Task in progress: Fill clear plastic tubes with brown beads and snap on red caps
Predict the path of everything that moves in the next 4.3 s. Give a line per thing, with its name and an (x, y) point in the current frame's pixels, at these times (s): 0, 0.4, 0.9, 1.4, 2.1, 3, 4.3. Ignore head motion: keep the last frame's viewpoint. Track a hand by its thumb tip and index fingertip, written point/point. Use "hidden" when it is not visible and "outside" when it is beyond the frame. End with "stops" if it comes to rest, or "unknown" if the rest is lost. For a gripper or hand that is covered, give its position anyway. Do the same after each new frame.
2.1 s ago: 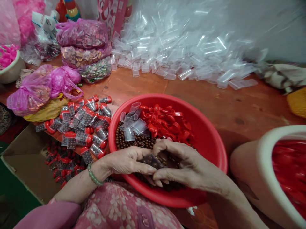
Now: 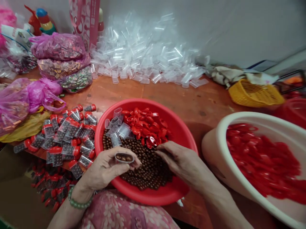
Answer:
clear plastic tube of brown beads: (124, 159) (125, 158) (129, 153) (140, 162) (131, 153) (126, 157) (129, 158)
red plastic cap: hidden hidden (154, 146) (154, 154) (143, 151) (138, 146) (133, 151)
left hand: (133, 169)/(139, 164) (133, 162)/(136, 157) (136, 157)/(139, 150) (146, 167)/(151, 162) (141, 160)/(142, 152) (144, 167)/(138, 159) (149, 165)/(145, 161)
right hand: (155, 151)/(155, 155) (152, 142)/(153, 143) (151, 149)/(153, 146) (148, 161)/(146, 144) (143, 158)/(140, 150) (139, 150)/(138, 140) (130, 170)/(128, 147)

